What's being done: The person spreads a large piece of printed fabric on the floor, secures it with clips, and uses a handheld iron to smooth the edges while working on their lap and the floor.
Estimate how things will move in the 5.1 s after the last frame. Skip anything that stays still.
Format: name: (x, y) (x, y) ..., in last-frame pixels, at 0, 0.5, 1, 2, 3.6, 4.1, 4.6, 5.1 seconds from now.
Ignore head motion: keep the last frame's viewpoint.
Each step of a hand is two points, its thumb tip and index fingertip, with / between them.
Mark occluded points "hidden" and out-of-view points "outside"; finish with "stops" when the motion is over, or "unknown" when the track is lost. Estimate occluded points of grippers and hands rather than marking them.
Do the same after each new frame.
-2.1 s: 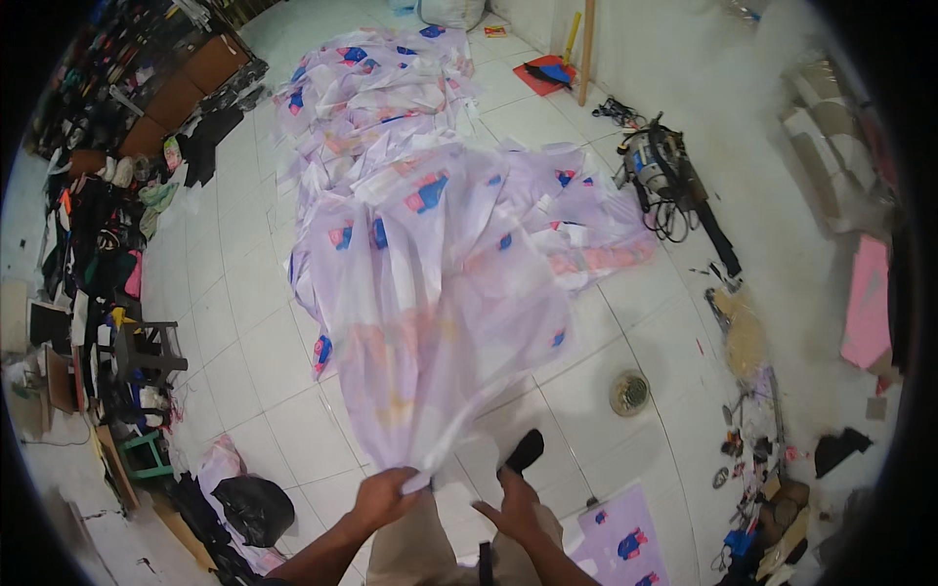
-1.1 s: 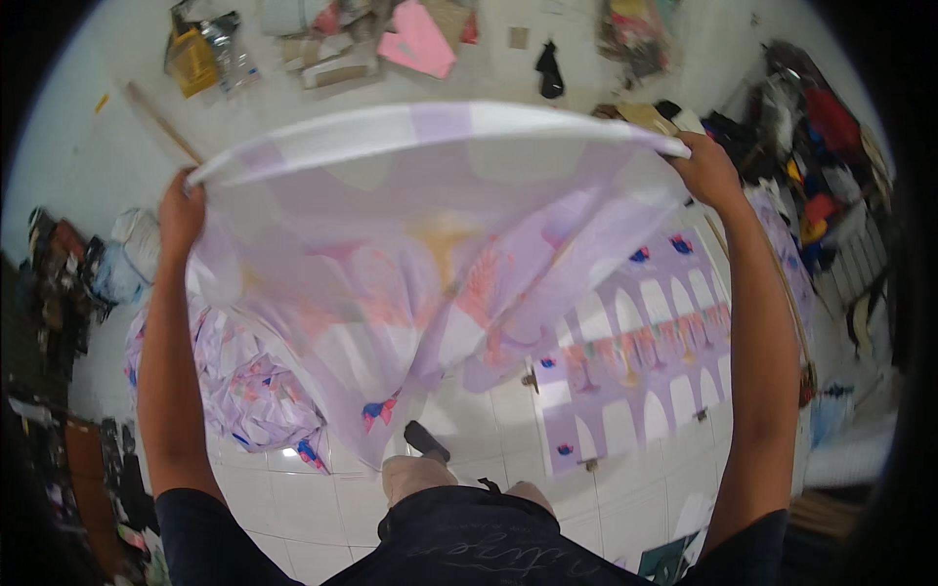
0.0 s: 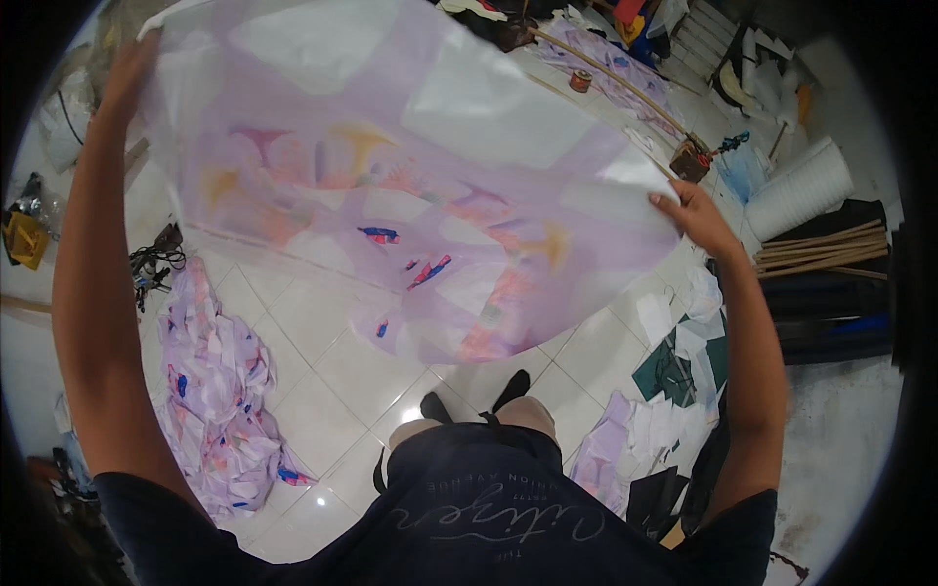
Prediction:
lilac printed fabric sheet: (403, 198) (563, 243) (652, 180) (663, 106) hidden (607, 53) (561, 126) (539, 153)
left hand: (164, 29)/(160, 44) (623, 33)/(614, 39) (650, 272)/(624, 230) (655, 194)/(641, 175) unknown
right hand: (650, 200)/(653, 205) (591, 318)/(572, 317) (625, 237)/(612, 237) (660, 201)/(653, 197) unknown

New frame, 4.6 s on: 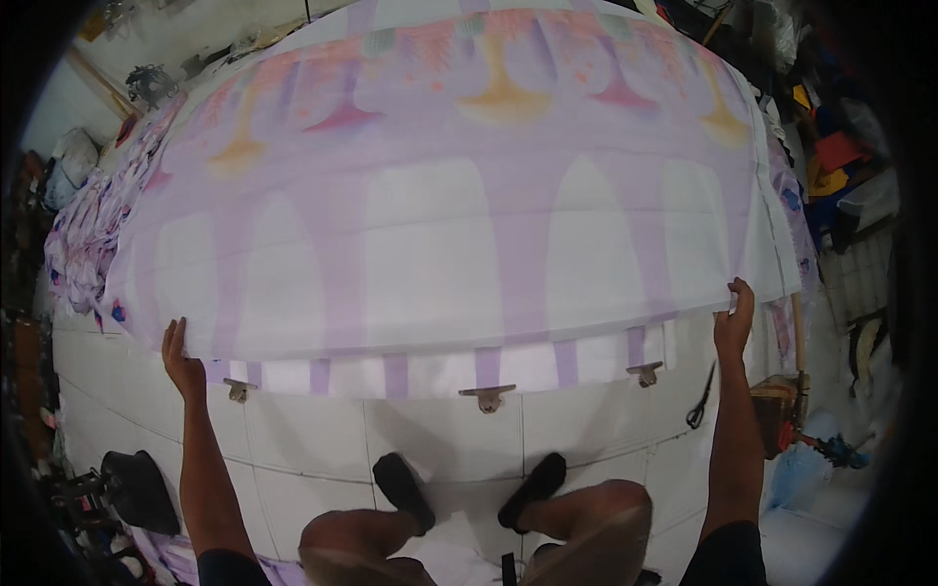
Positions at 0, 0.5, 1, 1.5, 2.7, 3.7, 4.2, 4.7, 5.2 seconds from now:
lilac printed fabric sheet: (447, 103) (452, 179) (500, 220) (513, 223) (571, 242) stops
wide metal bulldog clip: (645, 374) (645, 374) (645, 374) (645, 374) (645, 374) (640, 378) (653, 408) stops
left hand: (185, 350)/(182, 319) (228, 345)/(233, 315) (265, 371)/(268, 351) (264, 372)/(262, 359) (473, 350)/(461, 321) (583, 385)/(593, 359) (584, 382)/(594, 361) (595, 381)/(606, 363) (599, 378)/(603, 369)
right hand: (727, 299)/(733, 282) (654, 305)/(653, 289) (643, 355)/(643, 346) (644, 374)/(646, 364) (651, 361)/(658, 352) (649, 381)/(638, 391) (659, 401)/(669, 394) (634, 379)/(637, 371) (635, 377)/(636, 371)

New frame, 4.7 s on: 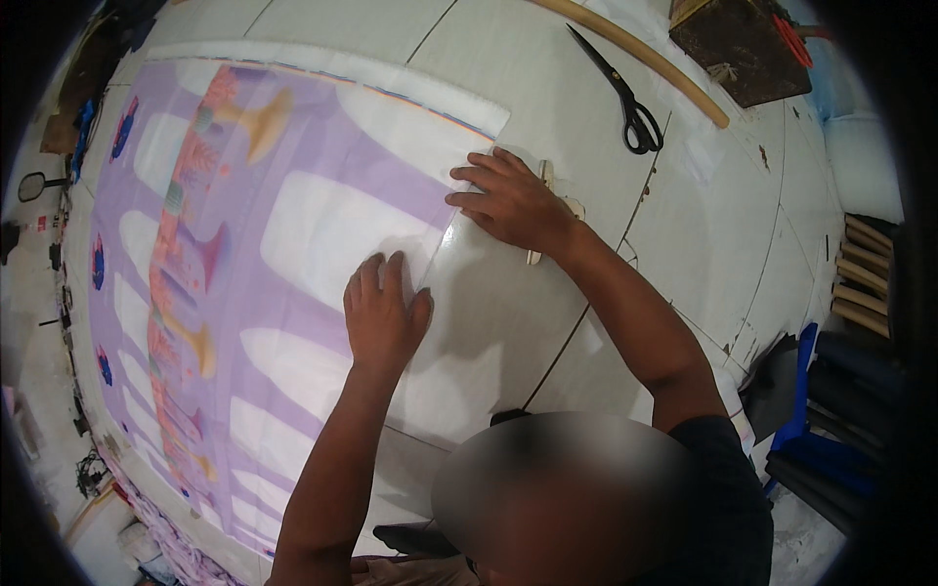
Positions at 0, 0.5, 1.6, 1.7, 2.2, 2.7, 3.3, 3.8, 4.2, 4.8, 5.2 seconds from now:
wide metal bulldog clip: (554, 209) (554, 209) (545, 239) (538, 251) (467, 251) (468, 175) stops
left hand: (418, 293)/(397, 257) (423, 274)/(416, 255) (423, 276)/(420, 250) (423, 275)/(420, 249) (423, 278)/(419, 249) (425, 278)/(427, 247) (365, 364)/(360, 334) (306, 521)/(289, 516) (316, 515)/(297, 514) (335, 484)/(317, 473) (349, 461)/(330, 450)
right hand: (471, 212)/(456, 200) (466, 208)/(457, 201) (565, 229)/(573, 227) (552, 243)/(562, 236) (489, 242)/(502, 257) (493, 176)/(498, 195) (497, 195)/(529, 184) (417, 355)/(386, 328) (405, 360)/(373, 335) (389, 367)/(388, 332) (369, 434)/(403, 419)

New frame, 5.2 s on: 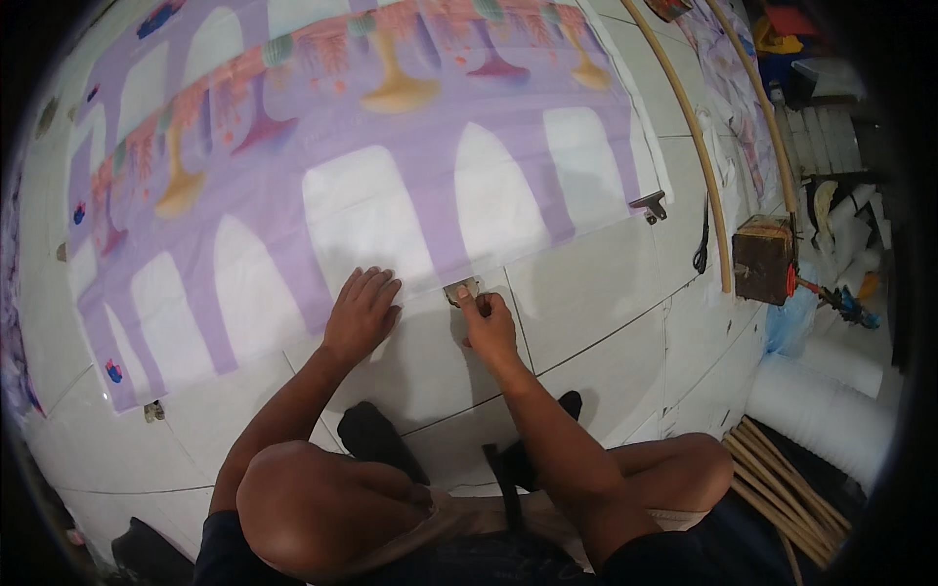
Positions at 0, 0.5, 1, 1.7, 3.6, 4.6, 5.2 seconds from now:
wide metal bulldog clip: (462, 292) (458, 288) (452, 321) (439, 332) (457, 270) (473, 268) (473, 268)
left hand: (394, 308)/(397, 281) (384, 304)/(389, 280) (382, 301)/(391, 282) (380, 287)/(383, 273) (397, 305)/(401, 276) (254, 344)/(222, 319) (189, 386)/(159, 372)
right hand: (461, 291)/(472, 306) (454, 281)/(450, 297) (455, 334)/(454, 342) (441, 344)/(448, 350) (467, 278)/(461, 295) (461, 313)/(477, 281) (410, 310)/(398, 267)

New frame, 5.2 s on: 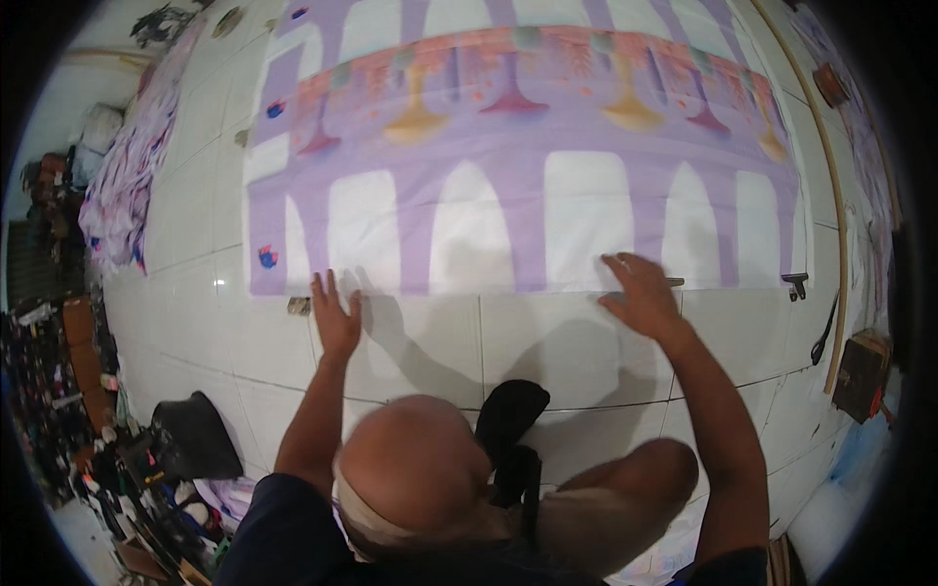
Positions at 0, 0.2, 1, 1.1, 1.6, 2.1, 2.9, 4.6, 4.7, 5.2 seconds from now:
lilac printed fabric sheet: (535, 76) (535, 76) (535, 76) (535, 76) (535, 76) (535, 76) (535, 76) (503, 76) (501, 81) (485, 75)
wide metal bulldog clip: (299, 305) (299, 305) (299, 305) (299, 305) (299, 305) (299, 305) (307, 305) (323, 348) stops
left hand: (354, 295)/(327, 272) (263, 336)/(248, 320) (274, 287)/(266, 268) (279, 283)/(270, 262) (287, 278)/(275, 256) (293, 298)/(288, 286) stops
right hand: (601, 303)/(603, 263) (598, 289)/(601, 250) (470, 284)/(477, 259) (431, 290)/(436, 265) (366, 306)/(365, 278) (337, 296)/(331, 281) (324, 310)/(346, 317) (320, 288)/(320, 284) (318, 288)/(321, 286) (317, 296)/(315, 286)

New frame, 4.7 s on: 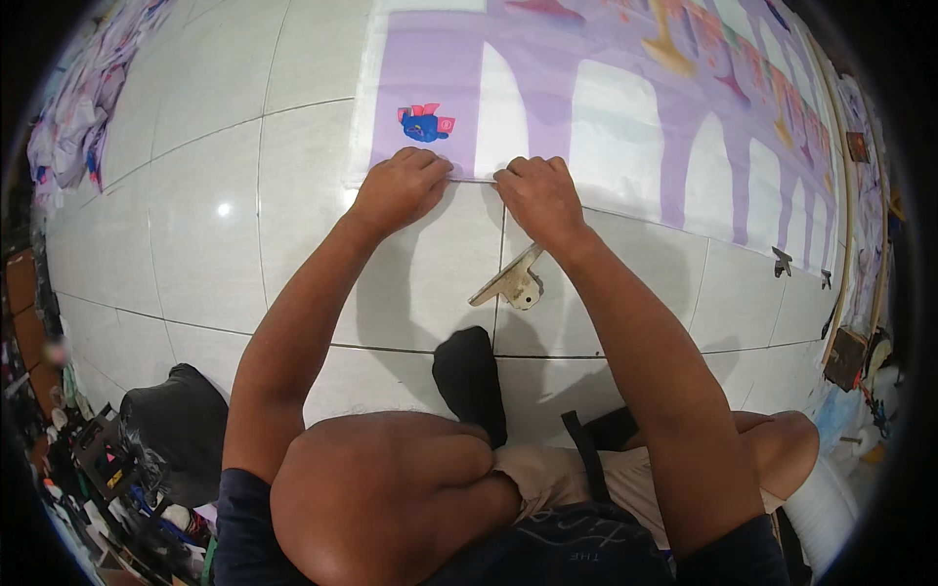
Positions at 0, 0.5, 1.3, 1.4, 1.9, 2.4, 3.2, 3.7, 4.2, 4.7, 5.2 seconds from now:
wide metal bulldog clip: (513, 281) (513, 281) (509, 266) (514, 261) (501, 198) (516, 192) stops
left hand: (438, 182)/(443, 168) (436, 188)/(449, 174) (434, 196)/(454, 178) (433, 195)/(452, 177) (435, 197)/(453, 179) (435, 203)/(443, 192) (264, 505)/(261, 502) (68, 89)/(73, 96) unknown
right hand: (504, 188)/(507, 186) (505, 199)/(506, 183) (515, 275)/(526, 283) (513, 272)/(515, 285) (512, 215)/(498, 230) (517, 202)/(496, 225) (633, 395)/(640, 389) unknown

